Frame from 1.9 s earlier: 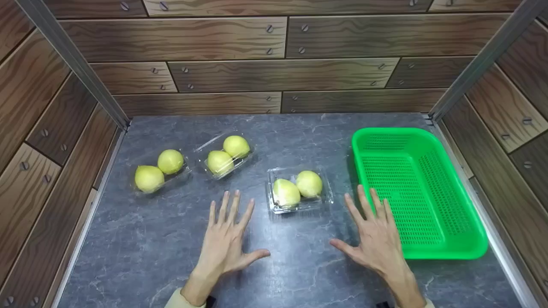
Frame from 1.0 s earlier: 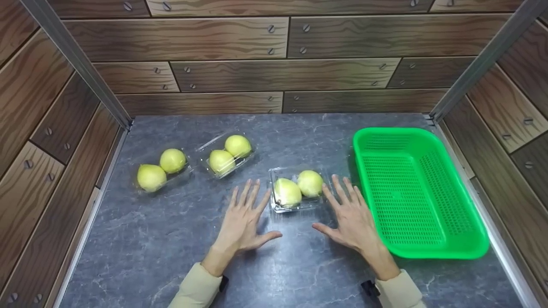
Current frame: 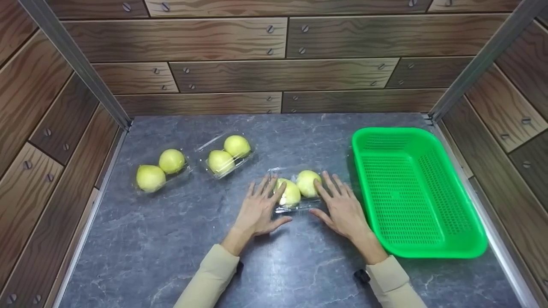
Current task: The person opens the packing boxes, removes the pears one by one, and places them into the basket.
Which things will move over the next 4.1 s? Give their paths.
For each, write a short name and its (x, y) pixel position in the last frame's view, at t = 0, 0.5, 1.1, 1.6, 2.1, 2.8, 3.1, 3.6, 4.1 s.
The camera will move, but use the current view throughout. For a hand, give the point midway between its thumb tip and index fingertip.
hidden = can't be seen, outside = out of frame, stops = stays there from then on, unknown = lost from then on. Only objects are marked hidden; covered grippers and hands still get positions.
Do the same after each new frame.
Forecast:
clear plastic clamshell box: (299, 190) (299, 190) (295, 194) (292, 198) (286, 206) (280, 211) stops
round yellow-green pear: (309, 184) (309, 184) (305, 189) (303, 195) (298, 201) (292, 208) (291, 209) stops
pointed yellow-green pear: (287, 193) (287, 193) (283, 197) (280, 202) (275, 209) (266, 212) (265, 210) (263, 205) (263, 204)
left hand: (296, 203) (295, 200) (290, 205) (286, 211) (281, 218) (272, 220) (269, 217) (268, 211) (261, 209)
right hand: (320, 198) (320, 198) (317, 204) (315, 211) (310, 219) (305, 229) (303, 232) (301, 237) (309, 230)

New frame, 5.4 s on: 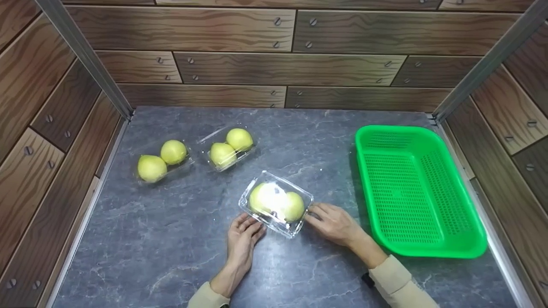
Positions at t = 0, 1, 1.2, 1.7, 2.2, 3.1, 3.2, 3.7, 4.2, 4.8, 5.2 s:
right hand: (314, 218) (314, 219) (313, 219) (311, 220) (307, 223) (301, 232) stops

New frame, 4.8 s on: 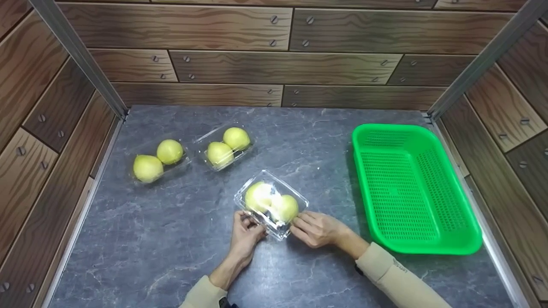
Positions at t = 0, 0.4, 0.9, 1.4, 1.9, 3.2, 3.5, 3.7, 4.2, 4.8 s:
clear plastic clamshell box: (271, 204) (271, 204) (271, 204) (272, 204) (277, 201) (282, 195) stops
left hand: (268, 222) (268, 223) (268, 226) (269, 227) (269, 227) (270, 227) (269, 227) (269, 227) (268, 226) (244, 207)
right hand: (301, 229) (301, 228) (303, 210) (313, 204) (324, 192) (333, 179) (333, 181) (332, 183) (329, 190) (321, 204)

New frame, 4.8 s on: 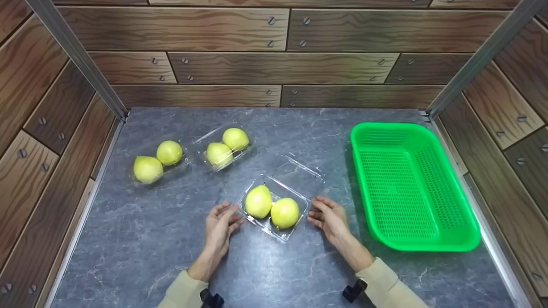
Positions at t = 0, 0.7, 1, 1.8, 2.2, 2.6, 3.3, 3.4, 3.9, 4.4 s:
round yellow-green pear: (285, 213) (285, 213) (284, 212) (286, 211) (289, 210) (292, 209) (297, 205) stops
pointed yellow-green pear: (259, 202) (259, 202) (258, 201) (258, 205) (260, 208) (264, 210) (271, 211) stops
left hand: (244, 207) (249, 194) (254, 194) (255, 200) (256, 206) (258, 210) (265, 212) stops
right hand: (320, 203) (313, 211) (312, 209) (313, 203) (314, 199) (315, 195) (318, 189) (318, 189) (313, 189) (302, 201)

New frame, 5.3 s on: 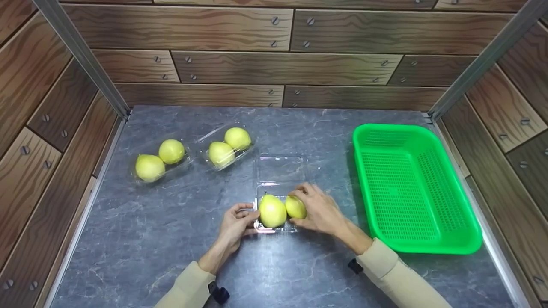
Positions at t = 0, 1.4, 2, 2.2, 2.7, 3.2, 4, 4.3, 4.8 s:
round yellow-green pear: (297, 205) (298, 202) (311, 197) (320, 193) (351, 180) (381, 168) (402, 165) (404, 168) (406, 171)
right hand: (297, 211) (299, 209) (311, 206) (319, 203) (351, 188) (380, 174) (398, 169) (401, 171) (405, 171)

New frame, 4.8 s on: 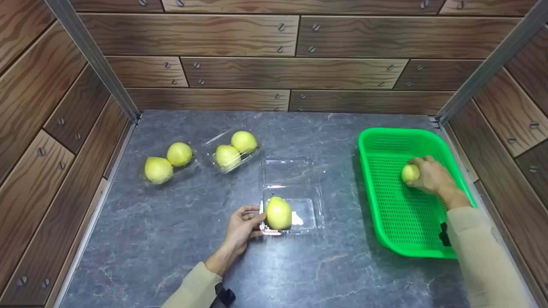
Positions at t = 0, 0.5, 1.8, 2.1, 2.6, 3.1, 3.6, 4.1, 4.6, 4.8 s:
right hand: (411, 175) (402, 170) (334, 179) (315, 191) (297, 205) (288, 209) (284, 211) stops

